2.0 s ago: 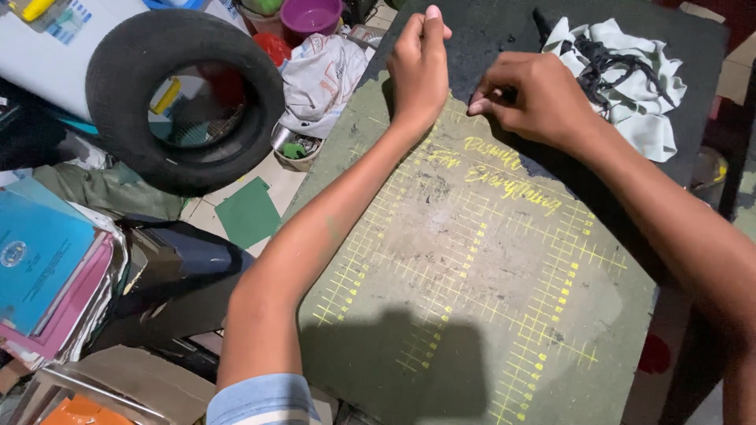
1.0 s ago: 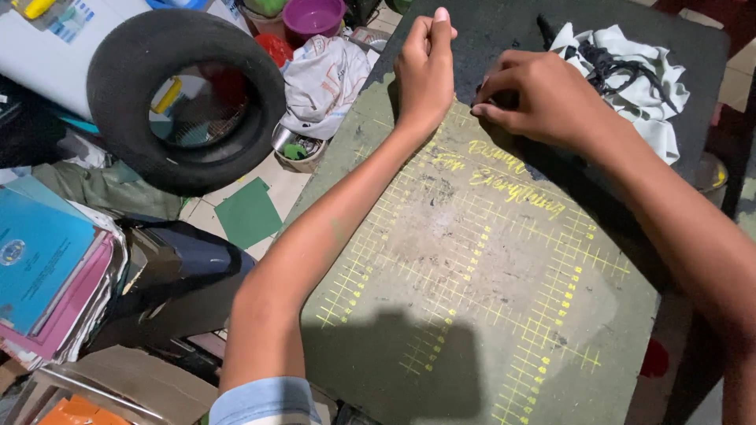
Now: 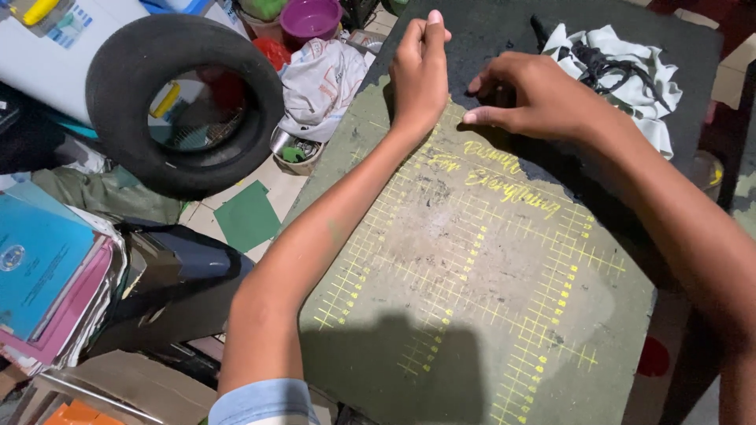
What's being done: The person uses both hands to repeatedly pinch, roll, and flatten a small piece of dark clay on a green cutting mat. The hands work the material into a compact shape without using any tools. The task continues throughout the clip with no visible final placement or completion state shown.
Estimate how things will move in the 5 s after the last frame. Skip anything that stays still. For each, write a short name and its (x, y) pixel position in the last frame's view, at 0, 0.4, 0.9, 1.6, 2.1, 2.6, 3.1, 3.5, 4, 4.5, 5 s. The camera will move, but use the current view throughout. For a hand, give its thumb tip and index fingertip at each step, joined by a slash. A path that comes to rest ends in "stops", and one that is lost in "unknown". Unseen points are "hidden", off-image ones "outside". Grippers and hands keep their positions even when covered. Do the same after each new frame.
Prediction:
small piece of dark clay: (469, 94) (466, 102) (466, 100) (466, 98) (468, 91) (471, 84) (481, 71) (490, 60) (502, 45) (510, 51) (500, 52)
left hand: (433, 18)/(445, 48) (434, 19)/(446, 49) (435, 19)/(447, 48) (435, 19)/(447, 48) (433, 24)/(445, 49) (434, 20)/(445, 50) (434, 24)/(444, 53) (436, 22)/(443, 53) (491, 47)/(482, 32) (507, 59)/(502, 49) (501, 57)/(498, 46)
right hand: (469, 122)/(472, 92) (470, 110)/(476, 108) (470, 102)/(483, 98) (463, 117)/(469, 97) (470, 100)/(484, 95) (467, 106)/(471, 82) (472, 104)/(480, 102) (485, 56)/(495, 66) (520, 34)/(503, 36) (519, 36)/(491, 43) (504, 44)/(486, 49)

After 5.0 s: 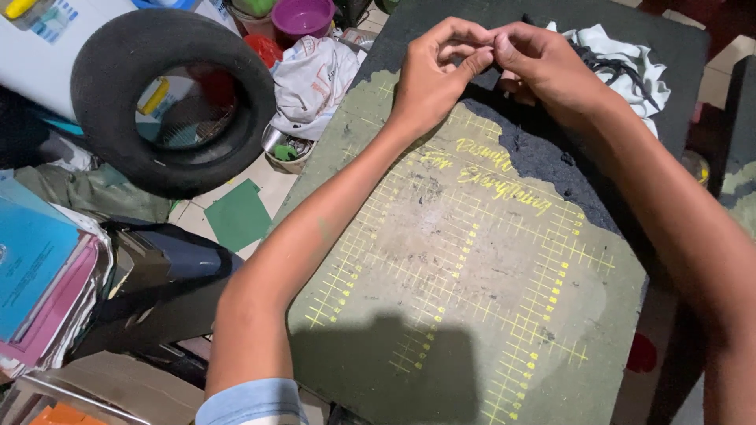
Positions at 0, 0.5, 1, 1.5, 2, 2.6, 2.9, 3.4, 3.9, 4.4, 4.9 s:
left hand: (493, 52)/(490, 41) (486, 44)/(491, 45) (481, 39)/(487, 44) (478, 41)/(484, 48) (471, 30)/(475, 21) (473, 36)/(487, 38) (494, 49)/(501, 38) (496, 51)/(487, 63) (497, 54)/(482, 63) (489, 48)/(479, 60) (487, 48)/(479, 57)
right hand: (496, 39)/(479, 45) (490, 51)/(479, 51) (494, 49)/(478, 48) (499, 44)/(478, 45) (486, 43)/(477, 66) (490, 40)/(494, 70) (504, 36)/(505, 66) (492, 47)/(498, 69) (491, 46)/(495, 72) (494, 45)/(490, 69) (506, 40)/(496, 61)

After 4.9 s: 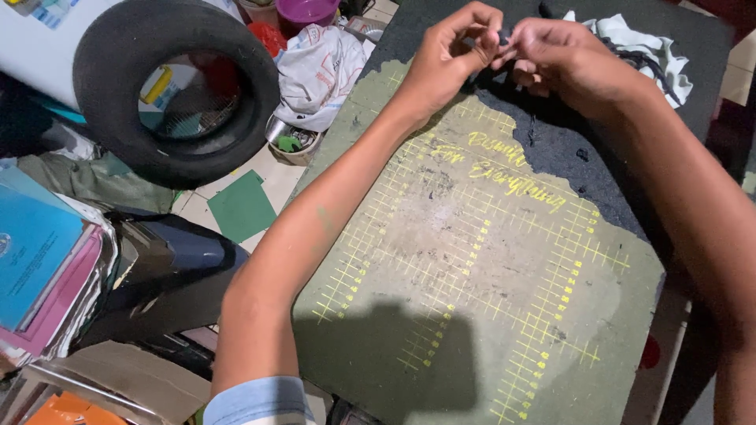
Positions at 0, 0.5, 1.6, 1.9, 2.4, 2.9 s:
small piece of dark clay: (503, 37) (493, 14) (506, 45) (514, 49) stops
left hand: (507, 38)/(497, 47) (488, 19)/(482, 29) (508, 42)/(498, 47) (512, 43)/(481, 23) (510, 46)/(512, 44) (505, 38)/(498, 23)
right hand: (526, 28)/(513, 51) (493, 62)/(499, 4) (504, 46)/(506, 50) (508, 48)/(513, 56) (508, 50)/(513, 60) (501, 47)/(512, 41)

